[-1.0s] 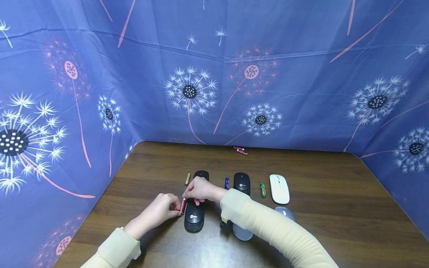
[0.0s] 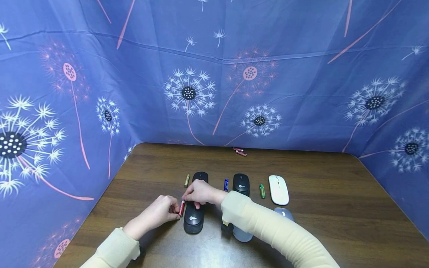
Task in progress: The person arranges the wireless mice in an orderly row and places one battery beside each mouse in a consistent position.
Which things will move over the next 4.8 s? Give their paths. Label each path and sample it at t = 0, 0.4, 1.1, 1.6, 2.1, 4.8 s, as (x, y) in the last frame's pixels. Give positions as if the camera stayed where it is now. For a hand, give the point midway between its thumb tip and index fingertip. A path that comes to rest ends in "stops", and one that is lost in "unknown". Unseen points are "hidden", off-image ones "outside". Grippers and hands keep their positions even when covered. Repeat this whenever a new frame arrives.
left hand: (181, 217) (180, 218) (194, 200) (209, 175) (223, 156) unknown
right hand: (186, 201) (188, 200) (203, 183) (225, 168) (244, 158) unknown

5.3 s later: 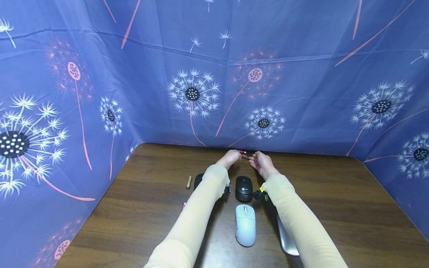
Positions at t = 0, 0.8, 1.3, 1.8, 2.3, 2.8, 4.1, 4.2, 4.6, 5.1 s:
red battery: (245, 157) (244, 158) (246, 155) (249, 150) (248, 149) (245, 153) (234, 189) (233, 193) (232, 204) (230, 215)
left hand: (245, 159) (243, 154) (245, 151) (249, 146) (249, 148) (248, 157) (239, 200) (238, 203) (236, 213) (233, 224)
right hand: (258, 155) (256, 157) (256, 155) (258, 149) (257, 147) (252, 151) (239, 184) (238, 187) (237, 200) (235, 209)

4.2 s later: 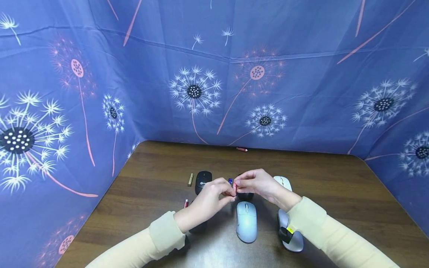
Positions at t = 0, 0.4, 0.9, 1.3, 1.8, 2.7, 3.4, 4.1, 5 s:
red battery: (235, 189) (233, 201) (231, 212) (231, 214) stops
left hand: (239, 199) (237, 210) (235, 221) (233, 222) (233, 221) (232, 222) (237, 204) (243, 163) (243, 149)
right hand: (240, 184) (238, 196) (237, 206) (235, 208) (235, 209) (235, 210) (241, 198) (254, 171) (263, 149)

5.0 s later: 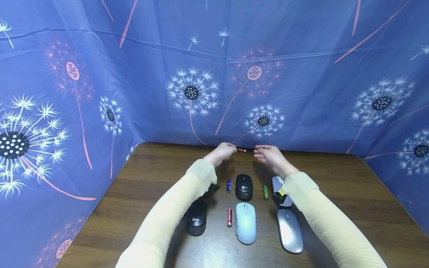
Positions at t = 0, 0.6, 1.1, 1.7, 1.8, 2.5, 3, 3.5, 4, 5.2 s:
red battery: (241, 150) (241, 150) (241, 150) (241, 149) (241, 149) (241, 150) (241, 152) (242, 151) (243, 147) (256, 154)
left hand: (241, 150) (239, 150) (238, 152) (239, 151) (239, 151) (239, 151) (239, 152) (241, 149) (243, 145) (258, 154)
right hand: (262, 149) (261, 152) (258, 153) (255, 153) (254, 153) (255, 153) (255, 151) (253, 150) (256, 147) (268, 150)

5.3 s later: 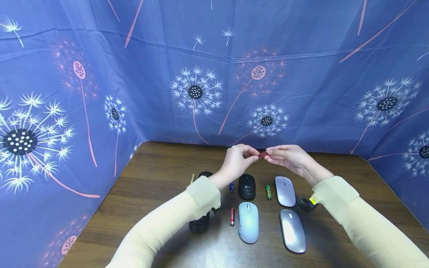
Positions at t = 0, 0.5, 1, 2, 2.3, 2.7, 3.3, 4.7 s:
red battery: (263, 155) (271, 170) (276, 189) hidden hidden hidden hidden (261, 222)
left hand: (264, 156) (275, 177) (282, 200) (280, 225) (279, 228) (281, 230) (280, 230) (232, 188)
right hand: (272, 152) (276, 168) (280, 186) (280, 212) (281, 216) (281, 218) (281, 217) (310, 185)

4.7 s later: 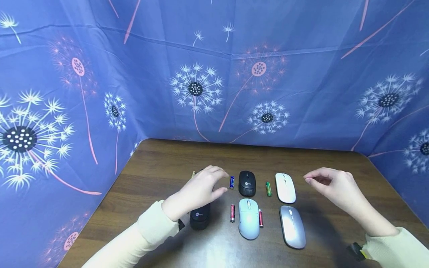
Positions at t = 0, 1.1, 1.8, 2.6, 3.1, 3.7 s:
red battery: (261, 218) hidden hidden hidden (274, 226) hidden
left hand: (233, 185) (272, 222) (277, 221) (280, 226) (275, 228) (273, 229)
right hand: (310, 182) (268, 206) (276, 207) (281, 208) stops

